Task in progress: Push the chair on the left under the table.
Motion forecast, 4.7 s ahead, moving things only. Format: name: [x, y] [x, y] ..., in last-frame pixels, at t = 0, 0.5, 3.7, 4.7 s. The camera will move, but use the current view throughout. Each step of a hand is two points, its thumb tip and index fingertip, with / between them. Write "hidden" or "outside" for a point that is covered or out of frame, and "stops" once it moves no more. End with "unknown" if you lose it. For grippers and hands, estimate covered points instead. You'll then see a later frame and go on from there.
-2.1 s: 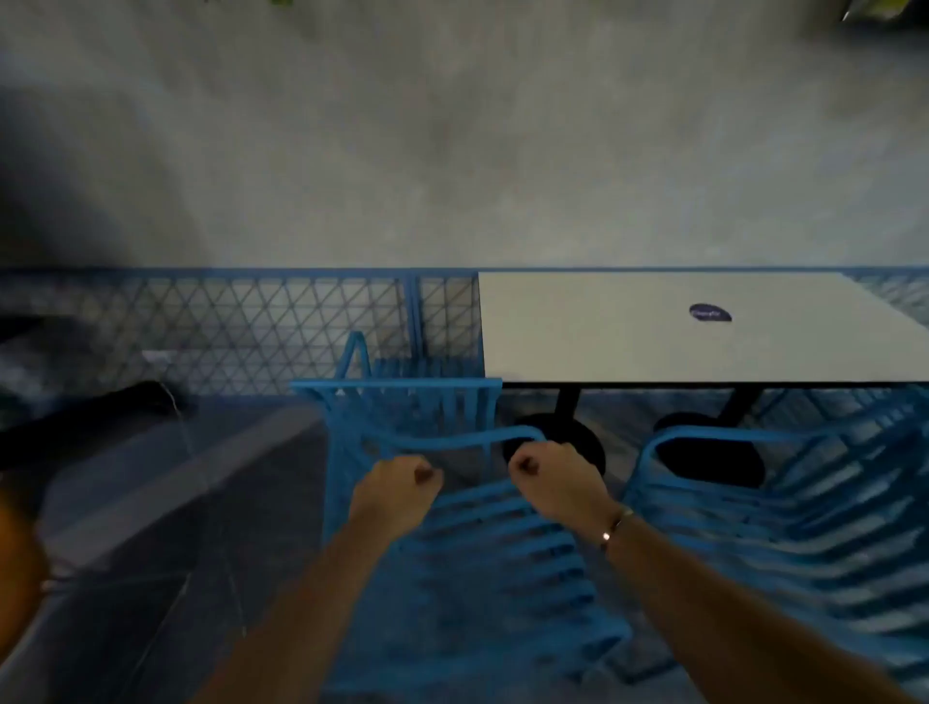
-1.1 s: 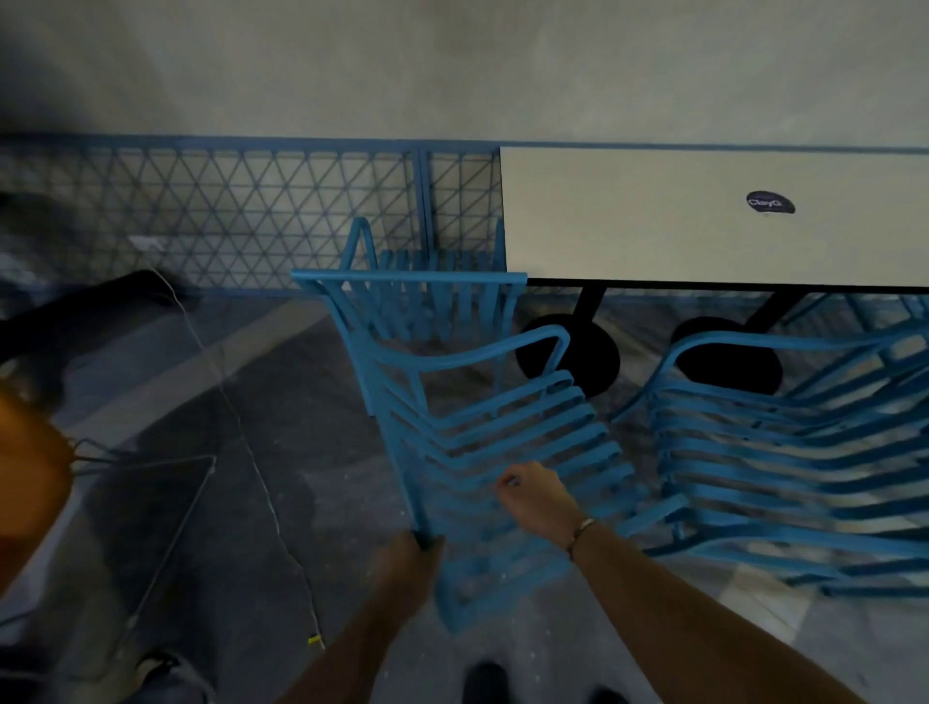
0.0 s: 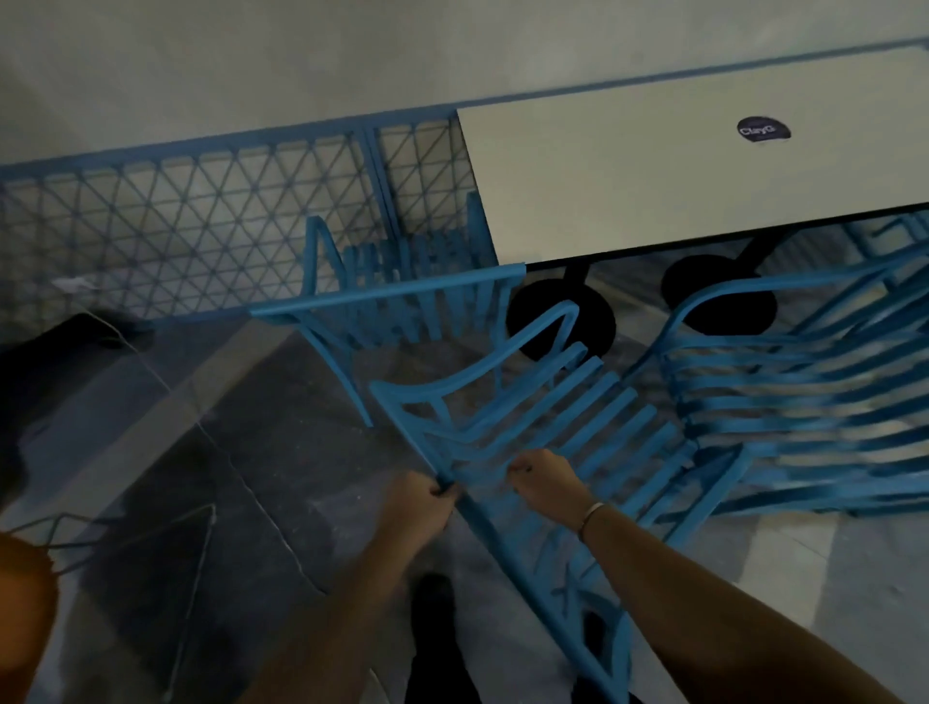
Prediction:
blue slatted armchair: [559, 464] [575, 447] stops
blue slatted armchair: [406, 298] [406, 298] [338, 285] [320, 297]
left hand: [451, 483]/[438, 511] [356, 382]/[358, 377] [253, 269]/[219, 266] [228, 282]/[201, 266]
right hand: [509, 471]/[508, 488] [460, 384]/[465, 374] [314, 330]/[323, 343] [366, 331]/[393, 323]

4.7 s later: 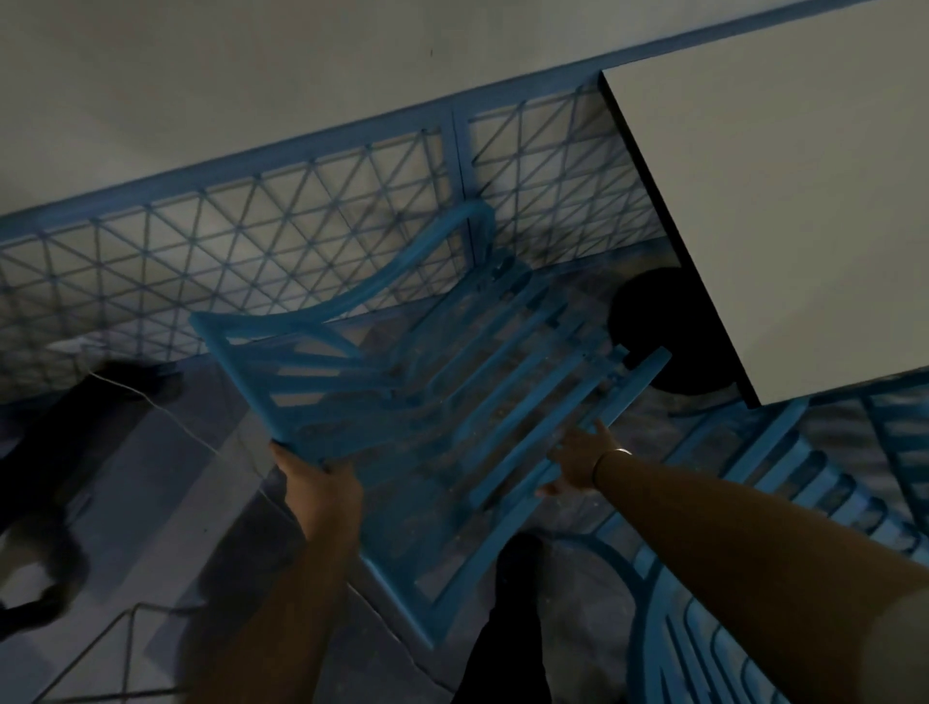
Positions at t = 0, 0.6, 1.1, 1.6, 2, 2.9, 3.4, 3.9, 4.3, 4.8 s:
blue slatted armchair: [436, 414] [454, 422] [482, 370] [509, 337] [522, 335] [543, 317] [541, 320] [530, 316] [581, 304] [594, 308]
left hand: [332, 469]/[281, 444] [337, 462]/[308, 422] [413, 369]/[381, 326] [414, 320]/[394, 288] [428, 322]/[428, 313] [460, 298]/[450, 295] [461, 318]/[452, 315] [449, 320]/[441, 316] [533, 319]/[521, 315] [556, 315]/[539, 308]
right hand: [534, 493]/[550, 448] [528, 514]/[541, 460] [570, 479]/[587, 453] [598, 471]/[593, 435] [441, 472]/[456, 424] [476, 426]/[486, 386] [469, 452]/[475, 394] [463, 458]/[467, 408] [564, 452]/[563, 411] [580, 428]/[596, 406]

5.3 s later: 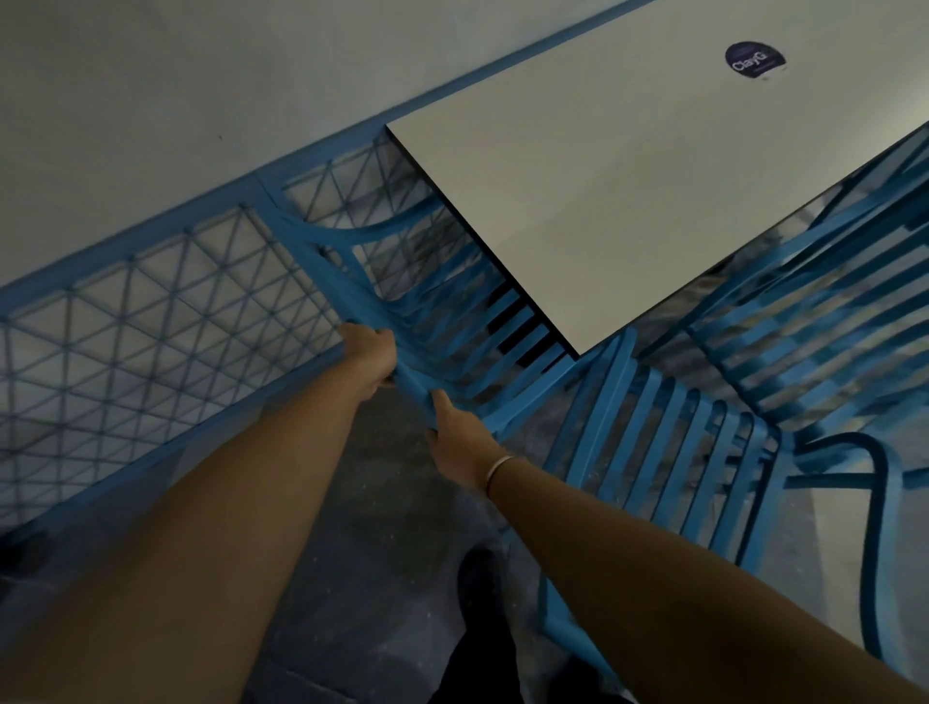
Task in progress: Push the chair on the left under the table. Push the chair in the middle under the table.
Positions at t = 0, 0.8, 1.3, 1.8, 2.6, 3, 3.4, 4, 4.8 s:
blue slatted armchair: [675, 494] [675, 494] [675, 494] [675, 494] [666, 526] [675, 546] [685, 574] [741, 608] [752, 611]
blue slatted armchair: [433, 319] [380, 331] [385, 337] [389, 343] [406, 352] stops
left hand: [379, 335]/[367, 334] [286, 352]/[265, 353] unknown
right hand: [428, 434]/[429, 395] [329, 470]/[339, 414] [502, 494]/[497, 487] [700, 568]/[687, 557] outside outside outside outside outside

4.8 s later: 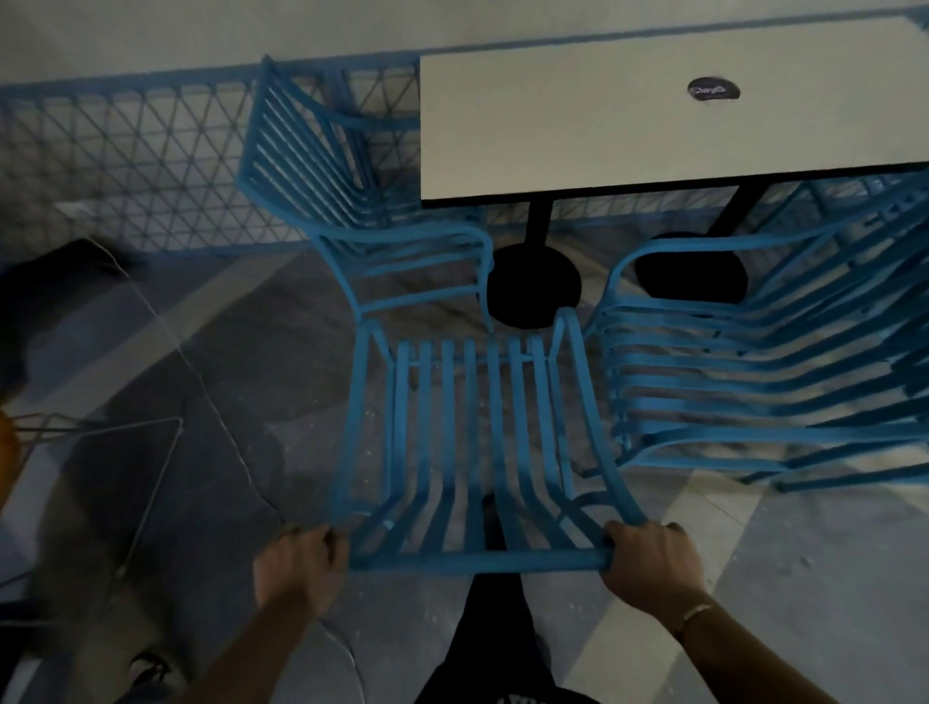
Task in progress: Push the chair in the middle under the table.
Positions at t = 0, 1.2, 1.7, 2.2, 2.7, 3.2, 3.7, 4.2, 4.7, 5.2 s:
blue slatted armchair: [472, 457] [456, 383] [438, 371] [436, 361] stops
blue slatted armchair: [769, 356] [769, 356] [769, 356] [769, 356] [769, 356] [746, 353] [738, 355] stops
left hand: [339, 542]/[329, 560] [425, 391]/[421, 397] [629, 383]/[589, 380] [712, 415]/[696, 420] [873, 377]/[855, 387] outside outside outside outside outside
right hand: [605, 545]/[610, 537] [576, 417]/[575, 408] [679, 398]/[669, 373] [795, 400]/[782, 393] outside outside outside outside outside outside

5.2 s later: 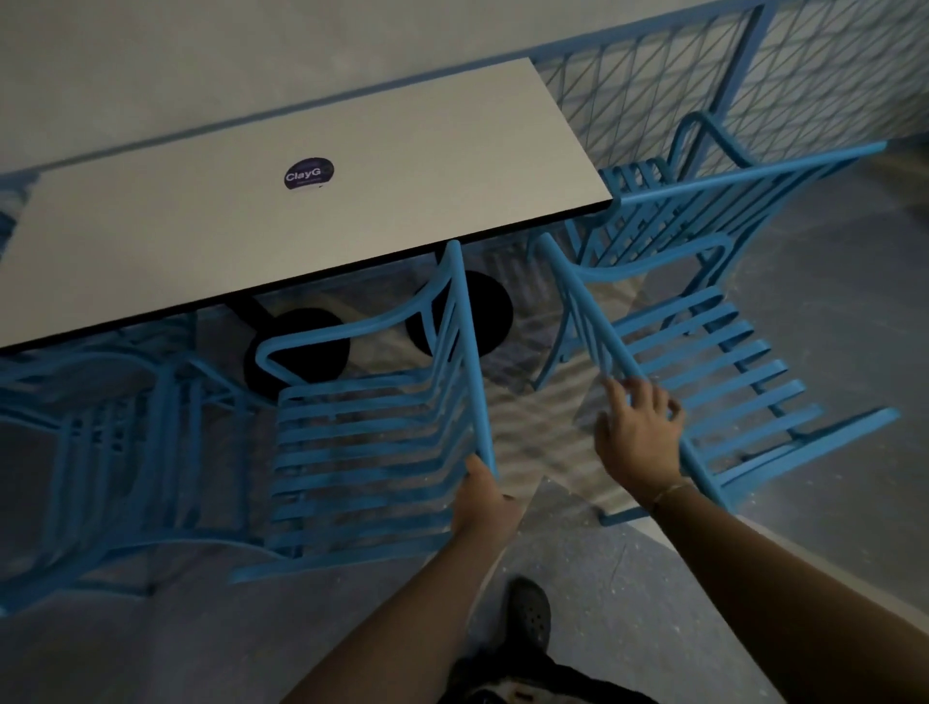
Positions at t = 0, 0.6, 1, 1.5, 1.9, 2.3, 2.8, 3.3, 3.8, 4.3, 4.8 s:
blue slatted armchair: [392, 435] [395, 433] [404, 430] [426, 455] [432, 464] [426, 461] [443, 472] [441, 460] [445, 447] [419, 445] [379, 420]
blue slatted armchair: [682, 370] [671, 355] stops
left hand: [514, 493]/[480, 464] [435, 548]/[432, 550] [333, 560]/[302, 555] [396, 591]/[368, 600] [473, 599]/[454, 612] [509, 586]/[505, 589] [403, 529]/[411, 532] [295, 505]/[285, 515] [275, 507]/[275, 536] [229, 543]/[235, 595] [218, 603]/[248, 647]
right hand: [587, 415]/[595, 382] [478, 469]/[491, 413] [471, 447]/[489, 407] [510, 413]/[504, 373] [492, 351]/[476, 321] [482, 327]/[464, 299] [500, 366]/[501, 320] [407, 318]/[431, 334] [408, 304]/[436, 311] [383, 311]/[392, 320] [293, 301]/[312, 311]

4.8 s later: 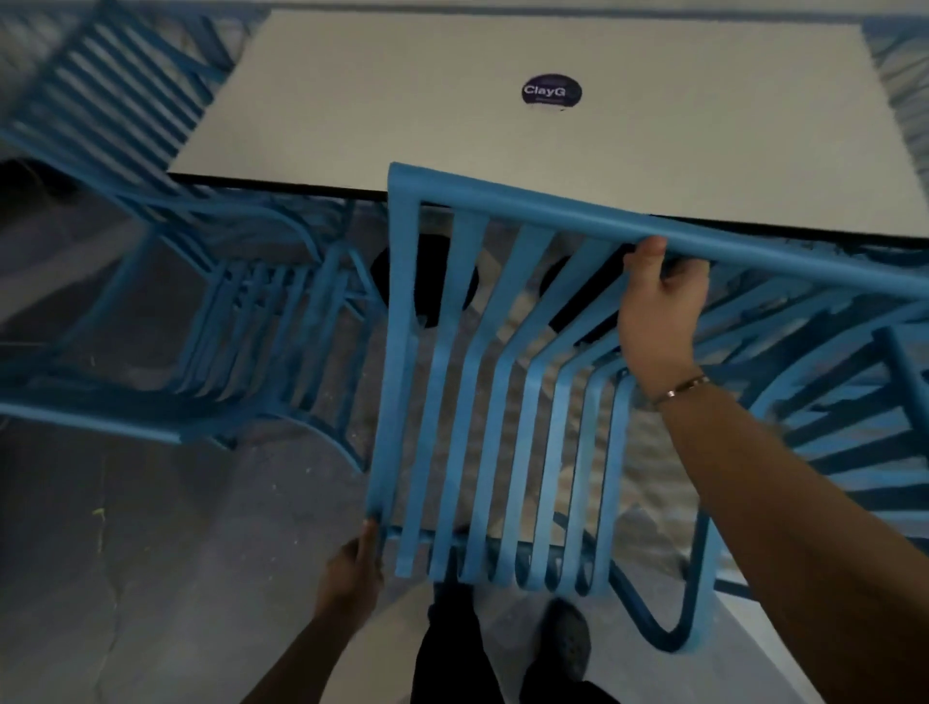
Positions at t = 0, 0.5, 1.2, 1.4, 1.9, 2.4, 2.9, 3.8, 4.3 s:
blue slatted armchair: [544, 385] [580, 427] [560, 488] [547, 489] [547, 511] [513, 508] [498, 497] [511, 474] [554, 482]
left hand: [373, 518]/[386, 572] [488, 610]/[506, 620] [450, 611]/[448, 624] [380, 510]/[388, 518] [494, 399]/[501, 421] [456, 355]/[465, 402] [500, 386]/[456, 420] [440, 408]/[425, 435] [492, 493]/[482, 516]
right hand: [651, 232]/[644, 252] [593, 275]/[587, 286] [533, 336]/[536, 347] [513, 339]/[533, 347] [487, 411]/[494, 394] [530, 559]/[533, 563] [524, 659]/[524, 652] [645, 533]/[657, 529] [685, 475]/[700, 475]

